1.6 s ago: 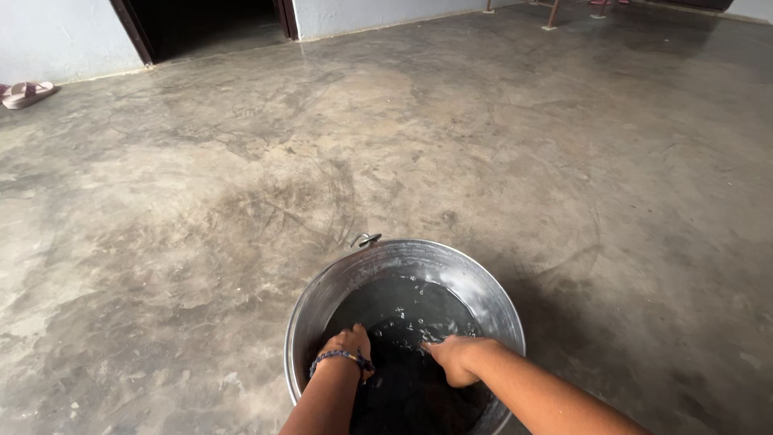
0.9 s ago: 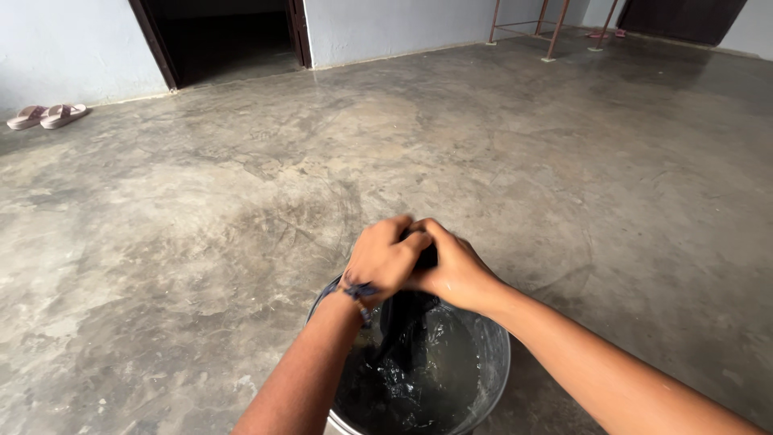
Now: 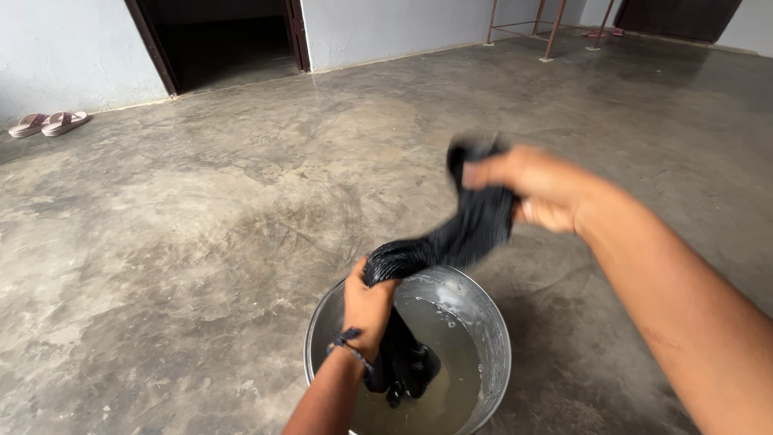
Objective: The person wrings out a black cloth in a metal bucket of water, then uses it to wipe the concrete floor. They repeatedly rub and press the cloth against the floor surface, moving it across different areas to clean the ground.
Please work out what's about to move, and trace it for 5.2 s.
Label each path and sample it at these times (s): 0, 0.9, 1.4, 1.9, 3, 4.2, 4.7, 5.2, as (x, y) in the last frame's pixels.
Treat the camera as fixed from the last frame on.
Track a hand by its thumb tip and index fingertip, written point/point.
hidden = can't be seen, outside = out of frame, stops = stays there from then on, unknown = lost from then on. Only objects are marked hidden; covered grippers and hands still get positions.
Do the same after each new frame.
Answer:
black cloth: (417, 256) (410, 284) (392, 280) (395, 285) (416, 334) (395, 307) (408, 298) (407, 310)
left hand: (399, 273)/(398, 257) (409, 242)/(406, 217) (347, 316)/(331, 284) (422, 302)/(416, 276) (430, 316)/(443, 344) (398, 282)/(419, 310) (399, 272)/(441, 302) (432, 323)/(422, 329)
right hand: (466, 175)/(459, 174) (382, 348)/(392, 322) (422, 290)/(421, 234) (389, 251)/(397, 226) (407, 270)/(398, 258) (396, 226)/(375, 234) (416, 232)/(412, 221) (379, 288)/(381, 270)

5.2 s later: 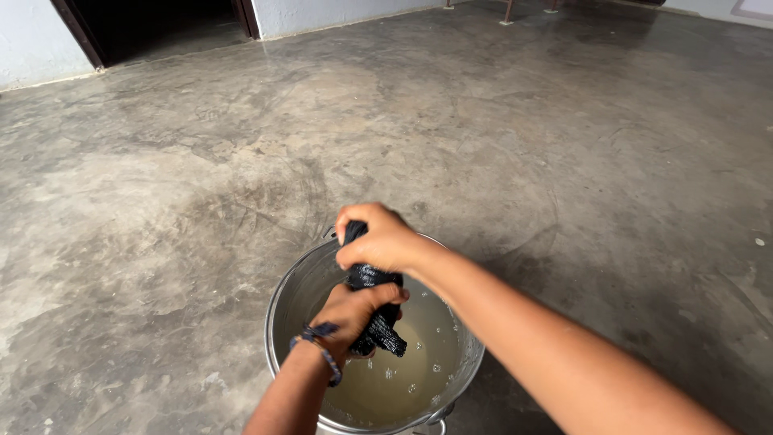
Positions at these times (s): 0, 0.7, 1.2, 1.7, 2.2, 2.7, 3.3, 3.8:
black cloth: (374, 284) (386, 342) (359, 249) (387, 205) outside outside hidden outside
left hand: (401, 296)/(392, 302) (392, 294)/(359, 299) (384, 269)/(338, 273) (359, 181)/(347, 205) outside/(367, 12) outside unknown
right hand: (342, 264)/(343, 244) (341, 280)/(338, 254) (341, 218)/(368, 219) (365, 160)/(396, 162) outside unknown

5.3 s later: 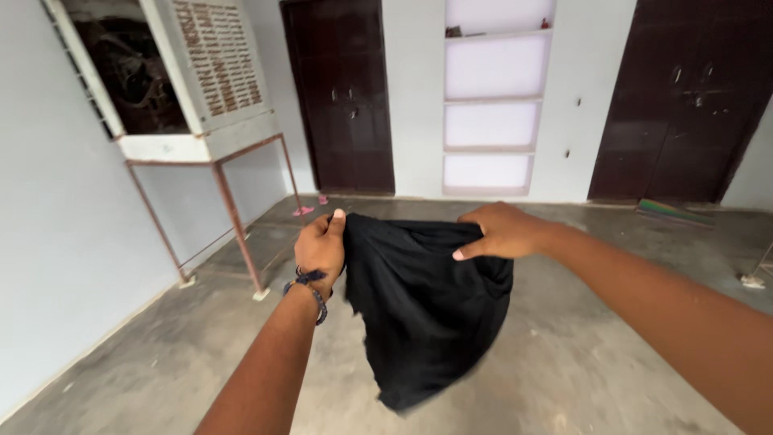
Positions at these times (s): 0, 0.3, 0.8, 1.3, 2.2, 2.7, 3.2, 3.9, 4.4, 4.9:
black cloth: (423, 302) (427, 247) (427, 173) (431, 147) (434, 118) (431, 111) (438, 116) (440, 119) (439, 128) (438, 151)
left hand: (339, 211)/(337, 219) (362, 167)/(357, 173) (367, 128)/(369, 137) (409, 126)/(396, 118) (426, 87)/(415, 87) (421, 77)/(412, 76) (423, 81)/(416, 80) (415, 103)/(411, 103) (419, 116)/(413, 120) (418, 140)/(415, 139)
right hand: (458, 260)/(458, 236) (454, 189)/(465, 182) (442, 153)/(437, 142) (447, 135)/(446, 133) (448, 106)/(453, 110) (452, 115)/(452, 116) (467, 117)/(471, 120) (463, 110)/(469, 113) (461, 124)/(468, 127) (463, 149)/(466, 151)

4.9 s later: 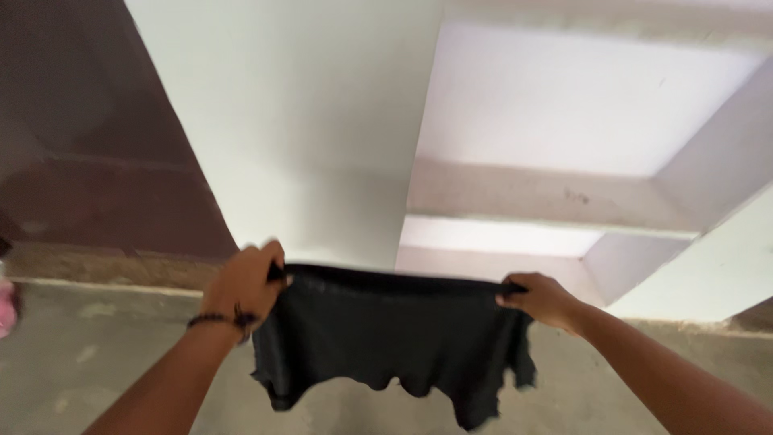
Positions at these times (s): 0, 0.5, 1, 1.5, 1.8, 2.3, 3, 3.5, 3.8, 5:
black cloth: (396, 332) (385, 336) (393, 404) (389, 393) (384, 370) (381, 339) (379, 331) (376, 325) (366, 330) (283, 335)
left hand: (290, 277)/(275, 268) (292, 344)/(292, 336) (342, 425)/(334, 405) (355, 426)/(340, 397) (348, 387)/(337, 362) (346, 346)/(335, 324) (345, 342)/(342, 319) (346, 332)/(343, 308) (333, 334)/(332, 315) (252, 372)/(243, 343)
right hand: (498, 300)/(506, 296) (479, 344)/(472, 329) (442, 406)/(443, 382) (425, 407)/(442, 377) (417, 374)/(430, 345) (411, 336)/(422, 312) (413, 327)/(429, 302) (412, 324)/(425, 298) (400, 332)/(414, 307) (309, 344)/(318, 320)

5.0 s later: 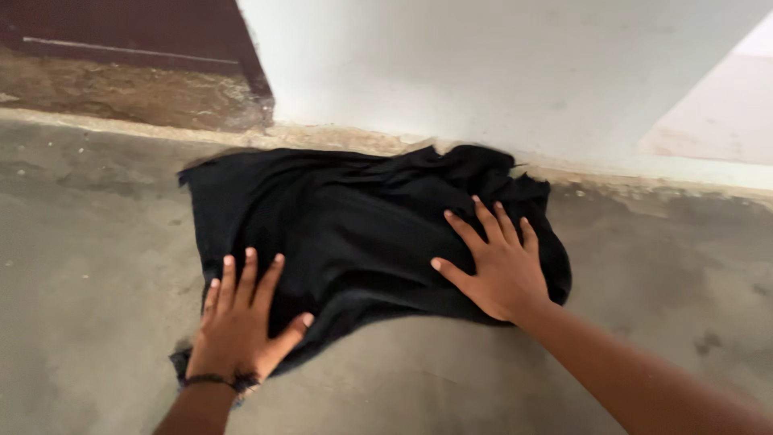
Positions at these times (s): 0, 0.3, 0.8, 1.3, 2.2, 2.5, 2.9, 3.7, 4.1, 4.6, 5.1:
black cloth: (372, 239) (439, 271) (494, 294) (396, 264) (148, 200) (120, 182) (106, 173) (104, 171) (106, 175) (107, 173) (105, 188)
left hand: (308, 316)/(280, 251) (409, 362)/(382, 283) (465, 325)/(424, 260) (351, 270)/(325, 216) (124, 190)/(93, 155) (109, 175)/(75, 139) (99, 167)/(65, 127) (99, 160)/(67, 127) (98, 166)/(67, 126) (96, 172)/(66, 131) (91, 189)/(66, 151)
right hand: (435, 264)/(449, 211) (536, 294)/(550, 242) (612, 270)/(662, 226) (431, 247)/(465, 195) (157, 205)/(162, 164) (135, 191)/(137, 160) (129, 184)/(128, 157) (125, 179)/(129, 152) (125, 186)/(128, 157) (131, 184)/(130, 157) (128, 200)/(129, 165)

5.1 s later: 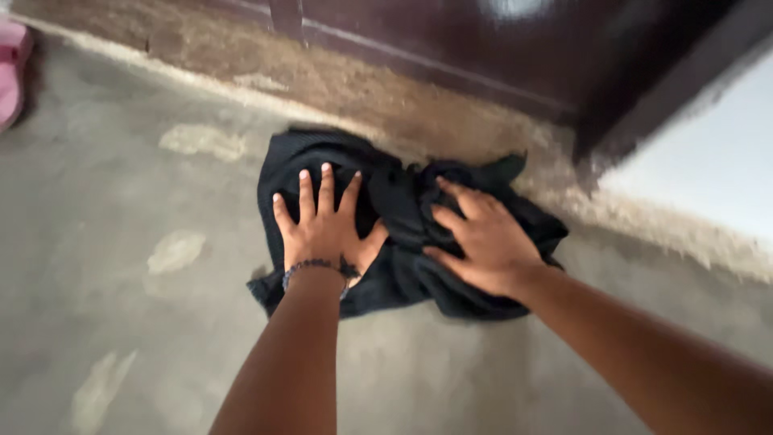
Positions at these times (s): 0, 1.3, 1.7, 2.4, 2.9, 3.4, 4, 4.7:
black cloth: (399, 230) outside outside outside outside outside outside outside
left hand: (383, 227)/(355, 174) outside outside outside outside outside outside outside
right hand: (429, 253)/(433, 209) outside outside outside outside outside outside outside

